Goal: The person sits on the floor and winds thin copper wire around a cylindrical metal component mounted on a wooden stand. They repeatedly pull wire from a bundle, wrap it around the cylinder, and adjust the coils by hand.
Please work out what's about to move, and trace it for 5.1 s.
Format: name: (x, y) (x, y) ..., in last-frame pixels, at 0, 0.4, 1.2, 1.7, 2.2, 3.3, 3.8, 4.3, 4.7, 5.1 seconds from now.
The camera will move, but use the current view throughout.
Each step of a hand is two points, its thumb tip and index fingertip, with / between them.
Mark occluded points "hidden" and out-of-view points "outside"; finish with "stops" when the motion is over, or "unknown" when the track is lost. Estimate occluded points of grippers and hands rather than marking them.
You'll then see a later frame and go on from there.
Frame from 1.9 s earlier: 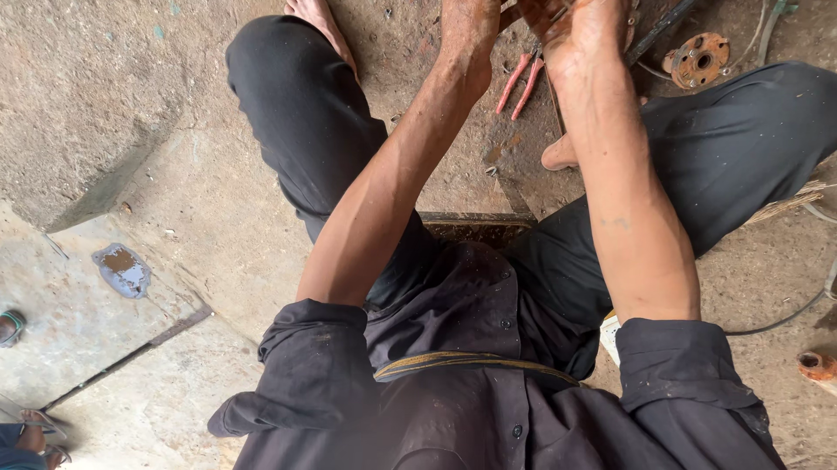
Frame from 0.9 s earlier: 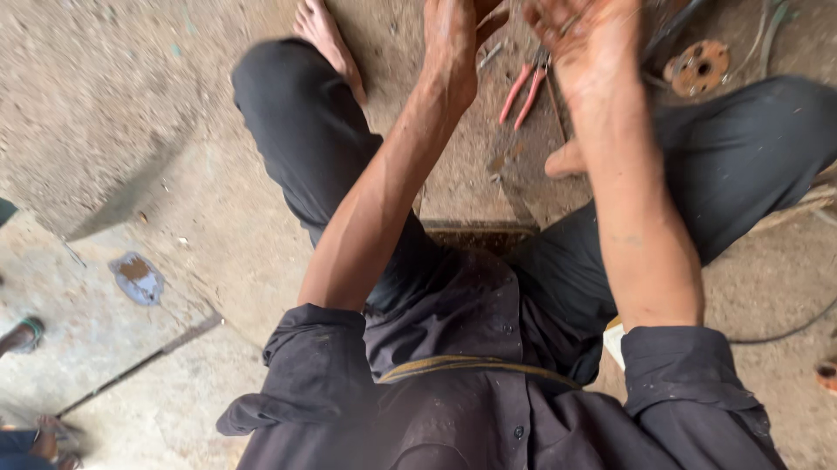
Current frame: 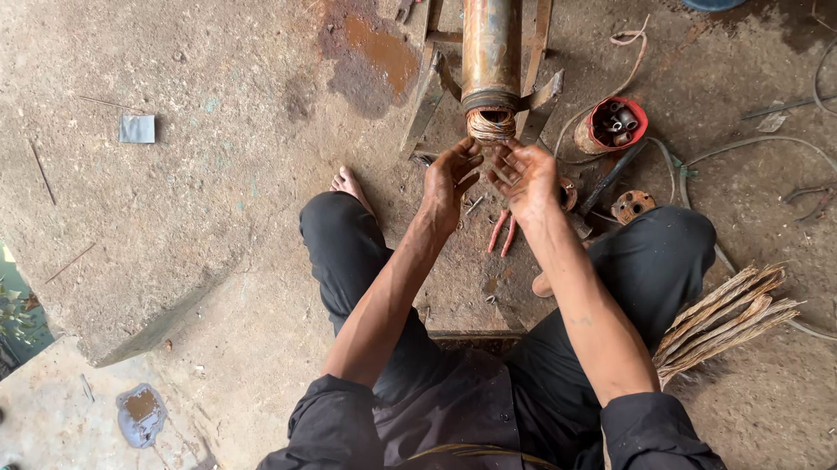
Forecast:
rusty cylindrical motor stator with copper windings: (492, 55) (492, 55) (492, 55) (492, 55) (492, 55) (491, 88) (492, 99) (493, 91) (486, 55) (486, 38)
left hand: (457, 148)/(471, 137) (448, 146)/(460, 141) (434, 154)/(458, 139) (474, 145)/(478, 139) (473, 142)/(477, 140) (485, 124)/(491, 115) (489, 129)/(498, 123) (493, 125)/(499, 120) (493, 128)/(498, 116) (492, 147)/(483, 111)
right hand: (516, 151)/(506, 144) (526, 141)/(514, 139) (519, 157)/(509, 146) (486, 146)/(486, 134) (488, 143)/(486, 127) (485, 139)/(501, 158) (482, 144)/(485, 142) (485, 149)/(490, 145) (494, 73)/(513, 63) outside

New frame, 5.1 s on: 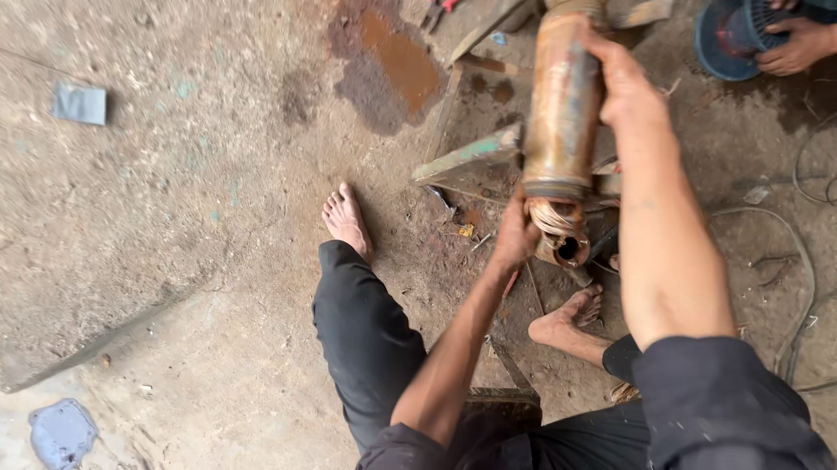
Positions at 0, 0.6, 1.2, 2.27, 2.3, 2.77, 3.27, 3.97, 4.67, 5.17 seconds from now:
rusty cylindrical motor stator with copper windings: (564, 107) (571, 83) (563, 82) (582, 101) (578, 102) (557, 144) (613, 171) (578, 157) (580, 179) (593, 178)
left hand: (548, 216)/(542, 177) (548, 201)/(535, 167) (553, 192)/(527, 160) (584, 145)/(568, 69) (577, 140)/(564, 64) (569, 105)/(526, 80) (555, 148)/(563, 118) (522, 177)/(566, 153) (520, 164)/(555, 151) (531, 164)/(569, 155)
right hand: (580, 35)/(568, 47) (582, 14)/(572, 30) (575, 1)/(570, 8) (521, 235)/(537, 210) (520, 235)/(535, 209) (513, 203)/(521, 198) (542, 209)/(535, 202) (542, 223)/(541, 193) (525, 209)/(539, 191) (543, 208)/(548, 198)

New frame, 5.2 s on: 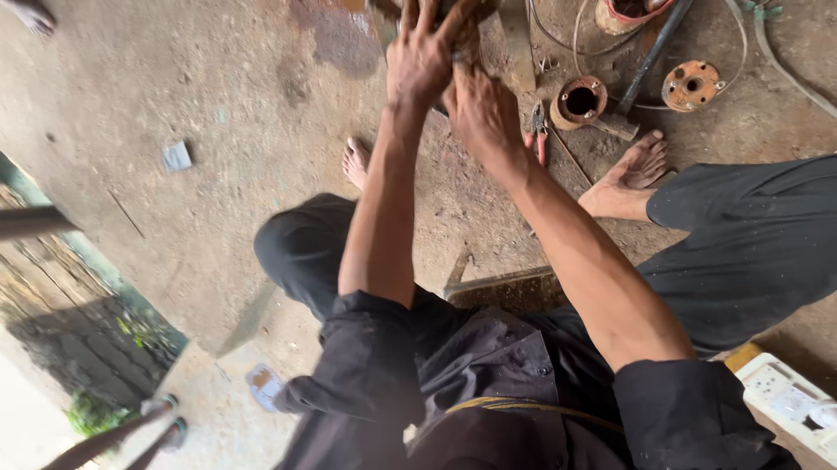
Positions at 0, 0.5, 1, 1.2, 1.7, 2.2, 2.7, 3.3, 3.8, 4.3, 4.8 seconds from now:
rusty cylindrical motor stator with copper windings: (447, 13) outside outside (446, 7) (450, 8) (448, 16) (283, 14) stops
bunch of copper wire strands: hidden hidden (469, 98) (475, 82) (496, 109) (509, 171) (584, 271) (481, 186) (477, 171) (493, 142) (433, 133)
left hand: (432, 35)/outside (436, 41)/outside (473, 50)/outside (473, 59)/outside (459, 44)/outside (476, 52)/outside (399, 78)/(438, 15) (325, 172)/(318, 124) (466, 180)/(470, 171) (497, 143)/(504, 143) (466, 156)/(467, 137)
right hand: (452, 79)/(459, 64) (453, 83)/(463, 76) (472, 115)/(477, 112) (470, 116)/(477, 118) (508, 191)/(514, 189) (524, 276)/(532, 289) (636, 375)/(651, 398) (555, 167)/(569, 191) (501, 162)/(511, 178) (496, 137)/(489, 138) (510, 96)/(508, 74)

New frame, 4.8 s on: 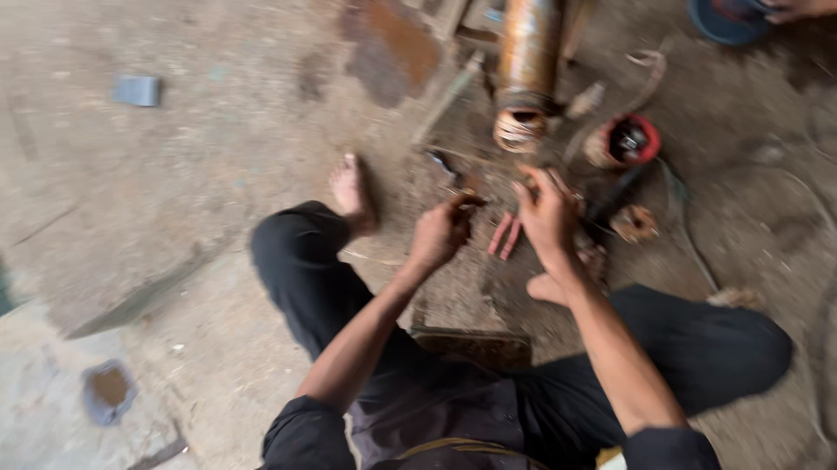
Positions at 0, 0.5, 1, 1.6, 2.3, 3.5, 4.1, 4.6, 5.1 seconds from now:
rusty cylindrical motor stator with copper windings: (530, 59) (530, 59) (530, 59) (530, 59) (530, 59) (486, 87) (479, 81) (498, 82) (498, 84)
left hand: (470, 217)/(474, 204) (485, 220)/(487, 216) (491, 212)/(493, 209) (512, 157)/(520, 162) (497, 171)/(500, 168) (517, 154)/(476, 116) (522, 149)/(479, 117) (539, 155)/(488, 110) (537, 155)/(487, 113)
right hand: (520, 189)/(524, 174) (513, 171)/(517, 162) (519, 165)/(523, 164) (515, 170)/(520, 174) (525, 193)/(524, 179) (509, 179)/(518, 174) (511, 176)/(513, 168) (514, 188)/(513, 189) (514, 190)/(511, 175)

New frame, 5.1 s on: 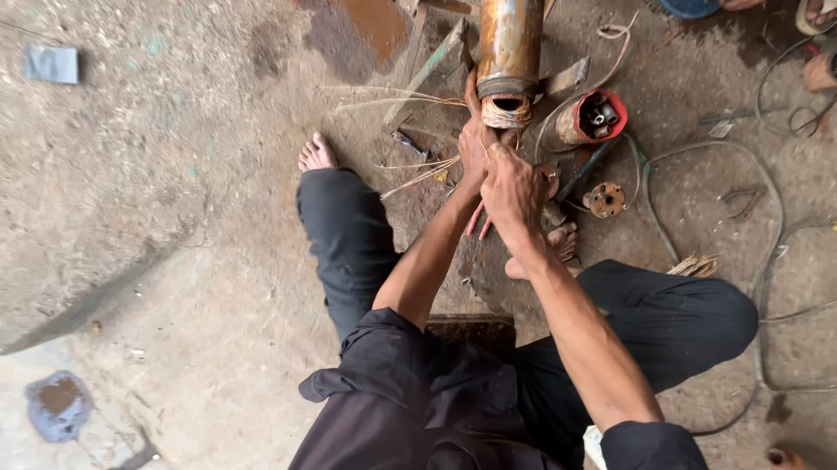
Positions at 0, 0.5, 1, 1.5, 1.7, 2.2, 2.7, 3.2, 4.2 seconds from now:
rusty cylindrical motor stator with copper windings: (510, 50) (508, 39) (506, 12) (513, 12) outside (510, 7) (510, 17) (511, 26) (507, 37)
bunch of copper wire strands: (425, 170) (422, 163) (412, 165) (405, 144) (403, 140) (409, 155) stops
bunch of copper wire strands: (504, 141) (499, 145) (506, 163) (506, 163) (506, 163) (506, 163) (500, 146) (498, 148) (494, 208)
left hand: (517, 123)/(466, 78) (517, 124)/(463, 73) (522, 129)/(483, 82) (518, 124)/(475, 75) (499, 128)/(486, 79) (508, 132)/(470, 74) (507, 123)/(461, 70) (509, 118)/(463, 65) (500, 118)/(464, 69)
right hand: (498, 162)/(493, 146) (500, 163)/(498, 157) (535, 9)/(546, 4) outside outside outside (489, 157)/(498, 161) (487, 188)/(490, 193) (511, 278)/(509, 275)

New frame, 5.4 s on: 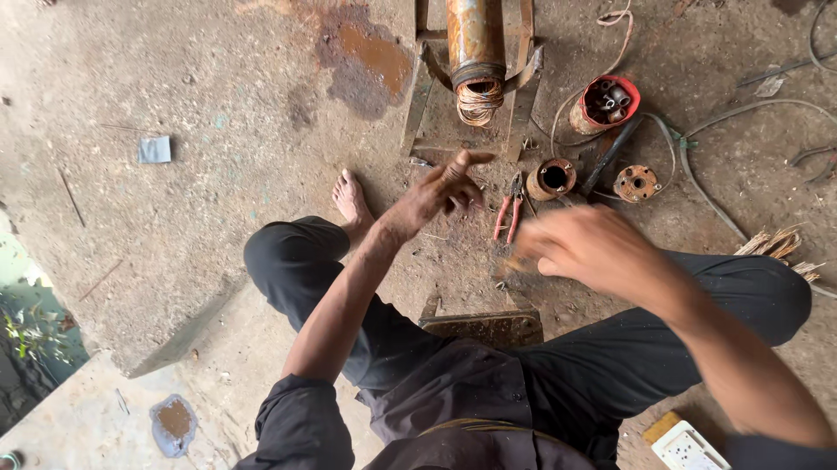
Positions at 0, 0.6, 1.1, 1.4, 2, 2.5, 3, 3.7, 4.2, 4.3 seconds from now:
bunch of copper wire strands: (438, 235) (446, 205) (452, 200) (451, 212) (424, 202) (459, 204) (464, 191) (462, 188) (461, 195) (460, 198)
bunch of copper wire strands: (514, 258) (472, 198) hidden hidden hidden hidden hidden hidden hidden hidden
bunch of copper wire strands: hidden hidden hidden hidden hidden hidden (486, 129) (487, 140) (479, 171) (484, 193)
left hand: (457, 160)/(487, 158) (459, 175)/(477, 199) (453, 168)/(463, 164) (461, 136)/(458, 135) (463, 125)/(458, 125) (455, 128)/(460, 123) (464, 134)/(470, 124) (461, 131)/(466, 125) (462, 138)/(469, 136) (460, 138)/(465, 138)
right hand: (533, 248)/(530, 248) (486, 198)/(477, 186) (479, 135)/(481, 129) (496, 138)/(497, 134) (495, 131)/(505, 125) (503, 131)/(504, 122) (500, 129)/(505, 123) (484, 162)/(489, 163) (494, 231)/(483, 238) (506, 264)/(493, 272)

